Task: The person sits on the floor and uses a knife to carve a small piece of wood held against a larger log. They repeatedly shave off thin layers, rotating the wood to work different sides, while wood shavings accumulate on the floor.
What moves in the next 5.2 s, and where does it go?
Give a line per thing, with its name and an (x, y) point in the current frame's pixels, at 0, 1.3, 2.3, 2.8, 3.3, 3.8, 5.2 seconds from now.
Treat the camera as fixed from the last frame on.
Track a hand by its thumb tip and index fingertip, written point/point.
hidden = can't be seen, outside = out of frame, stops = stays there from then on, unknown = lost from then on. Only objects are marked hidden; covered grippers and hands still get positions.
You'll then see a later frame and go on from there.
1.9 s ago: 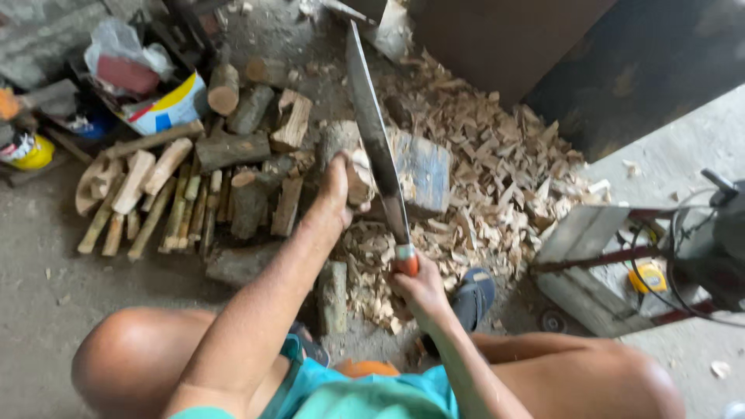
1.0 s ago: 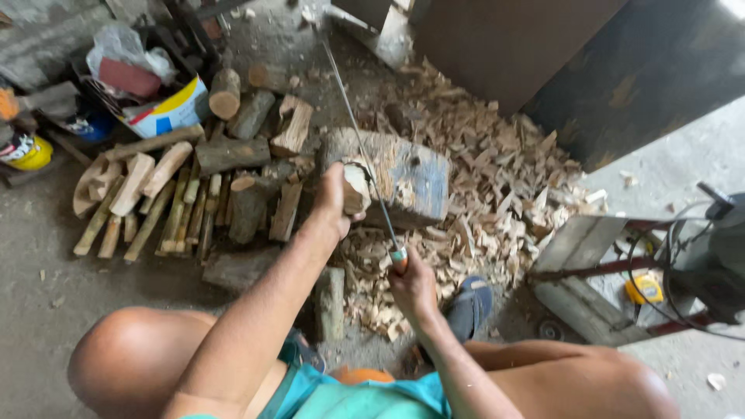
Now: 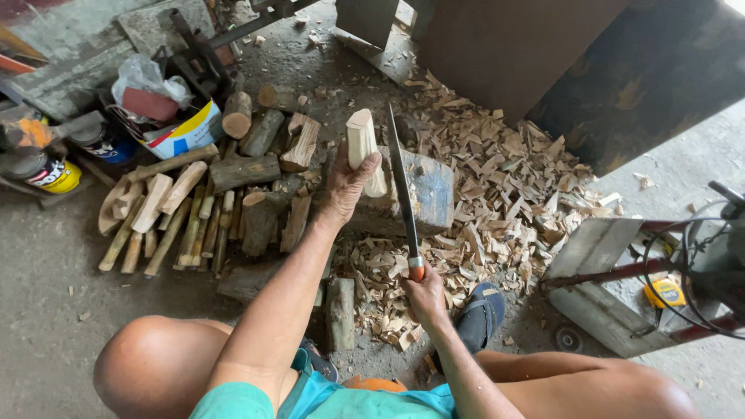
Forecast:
long machete knife with orange-brown handle: (404, 198) (376, 177) (371, 188) (374, 172) (424, 164) (432, 165) (392, 198)
pale carved piece of wood: (364, 151) (346, 154) (341, 158) (346, 156) (350, 160) (352, 166) (346, 165)
left hand: (374, 163)/(367, 137) (324, 132)/(323, 127) (328, 136)/(335, 137) (332, 133)/(336, 133) (335, 134)/(338, 133) (339, 134)/(346, 138) (339, 155)/(328, 143)
right hand: (401, 279)/(408, 270) (395, 268)/(397, 259) (398, 265)/(404, 259) (400, 264)/(406, 259) (408, 261)/(409, 261) (408, 262)/(414, 264) (394, 286)/(400, 282)

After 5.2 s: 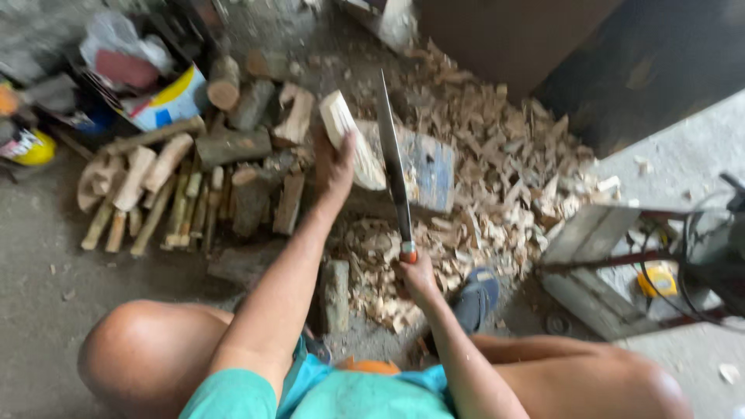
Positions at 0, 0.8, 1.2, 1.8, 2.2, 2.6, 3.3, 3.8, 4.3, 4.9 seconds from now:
long machete knife with orange-brown handle: (397, 177) (405, 177) (397, 101) (440, 157) (434, 165) (486, 156) (412, 178) (423, 160) (431, 163) (408, 185)
pale carved piece of wood: (353, 142) (389, 181) (403, 195) (354, 166) (368, 167) (379, 164) (375, 168) (372, 169) (373, 172) (379, 173)
left hand: (346, 131)/(333, 117) (382, 183)/(386, 150) (390, 200)/(383, 149) (362, 180)/(333, 148) (351, 182)/(336, 168) (361, 184)/(345, 164) (360, 185)/(343, 167) (362, 184)/(343, 167) (361, 186)/(342, 168) (387, 182)/(364, 159)
right hand: (395, 267)/(402, 263) (396, 258)/(407, 257) (398, 258)/(406, 259) (406, 251)/(418, 250) (423, 239)/(418, 238) (441, 236)/(434, 237) (416, 233)/(410, 231) (422, 229)/(416, 235) (427, 230)/(418, 230) (407, 240)/(403, 234)

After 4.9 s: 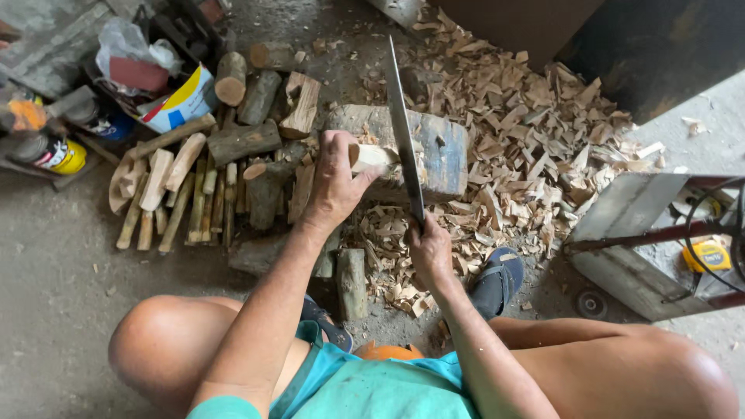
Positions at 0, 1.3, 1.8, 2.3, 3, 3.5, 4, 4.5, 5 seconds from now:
long machete knife with orange-brown handle: (410, 169) (403, 161) (438, 158) (437, 156) (402, 164) (413, 163) (404, 163) (436, 177) (422, 158)
left hand: (382, 167)/(355, 146) (384, 165)/(369, 143) (380, 165)/(370, 138) (383, 163)/(366, 139) (377, 172)/(363, 141) (384, 172)/(365, 144) (383, 164)/(365, 141) (370, 165)/(354, 143) (365, 175)/(346, 153)
right hand: (412, 226)/(408, 220) (419, 223)/(416, 228) (433, 216)/(425, 216) (429, 221)/(424, 221) (417, 224)/(419, 221) (426, 228)/(420, 224) (417, 217)/(416, 217) (429, 214)/(423, 225) (425, 211)/(416, 215)

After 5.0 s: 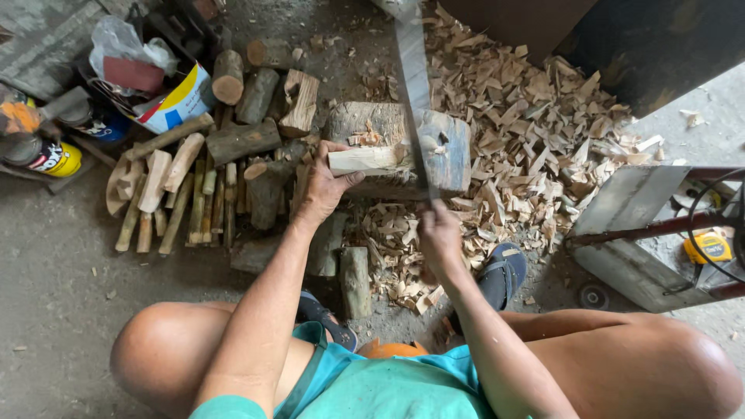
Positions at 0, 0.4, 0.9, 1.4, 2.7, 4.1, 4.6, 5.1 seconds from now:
long machete knife with orange-brown handle: (421, 157) (412, 169) (400, 169) (382, 167) (397, 157) (435, 167) (398, 181) (397, 184)
pale carved piece of wood: (367, 159) (363, 157) (358, 160) (360, 168) (369, 163) (360, 139) (374, 171) (374, 183)
left hand: (365, 175)/(346, 155) (362, 173)/(346, 149) (358, 174)/(342, 150) (357, 180)/(352, 157) (358, 178)/(364, 153) (367, 167)/(352, 119) (384, 188)/(368, 150) (383, 193)/(370, 160)
right hand: (425, 209)/(417, 214) (427, 217)/(424, 223) (418, 223)/(415, 230) (406, 231)/(403, 233) (412, 226)/(406, 224) (438, 237)/(429, 241) (414, 224)/(412, 228) (408, 226)/(407, 230)

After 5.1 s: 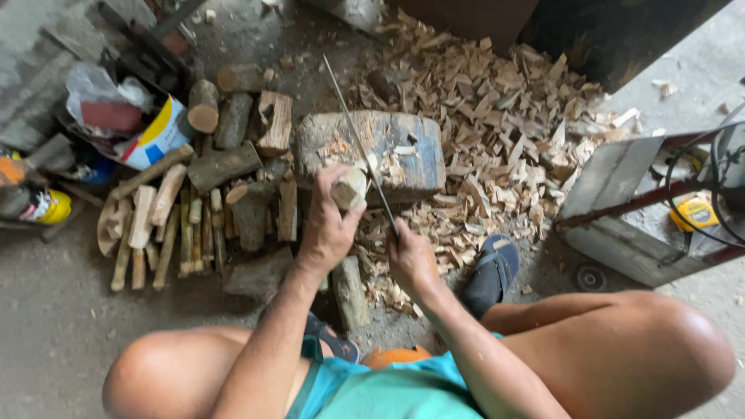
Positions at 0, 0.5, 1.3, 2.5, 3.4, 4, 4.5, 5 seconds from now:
long machete knife with orange-brown handle: (376, 184) (370, 181) (406, 161) (399, 182) (407, 184) (401, 188) (305, 122) (297, 151)
pale carved piece of wood: (350, 187) (352, 179) (356, 173) (349, 170) (341, 167) (328, 169) (320, 157) (328, 154)
left hand: (360, 196)/(342, 164) (365, 192)/(341, 156) (367, 188)/(346, 154) (359, 189)/(334, 156) (346, 180)/(321, 150) (291, 190)/(284, 160) (286, 195)/(278, 169) (325, 211)/(296, 190)
right hand: (393, 225)/(392, 229) (389, 228)/(389, 228) (405, 226)/(400, 226) (408, 220)/(404, 216) (407, 224)/(402, 223) (411, 218)/(410, 223) (379, 169)/(377, 140) (371, 173)/(374, 157)

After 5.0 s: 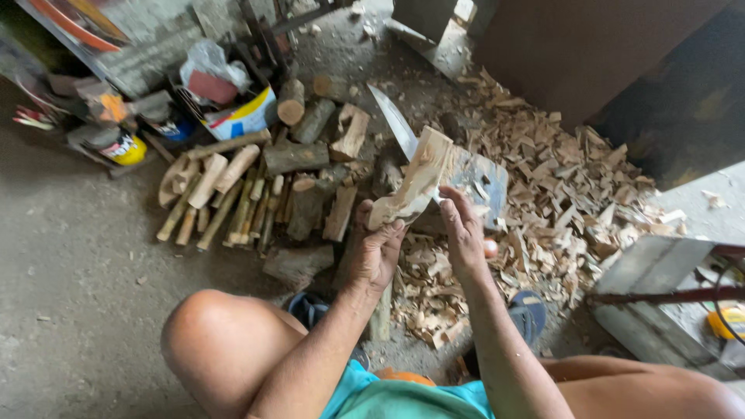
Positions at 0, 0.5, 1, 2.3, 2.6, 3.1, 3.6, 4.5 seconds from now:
long machete knife with orange-brown handle: (410, 145) (410, 145) (410, 145) (410, 145) (427, 166) (464, 174) (438, 177) (490, 179)
pale carved piece of wood: (413, 180) (467, 237) (433, 236) (419, 213) (420, 216) (433, 209) (430, 216) (430, 210)
left hand: (397, 229)/(373, 205) (427, 247)/(429, 235) (412, 220)/(419, 200) (408, 223)/(430, 216) (406, 212)/(428, 216) (419, 195)/(430, 195) (426, 195)/(427, 183) (413, 189)/(424, 185)
right hand: (444, 207)/(446, 195) (490, 236)/(467, 220) (485, 238)/(441, 229) (435, 258)/(443, 232) (457, 235)/(468, 205) (456, 266)/(463, 269) (458, 258)/(462, 267) (465, 259)/(475, 265)

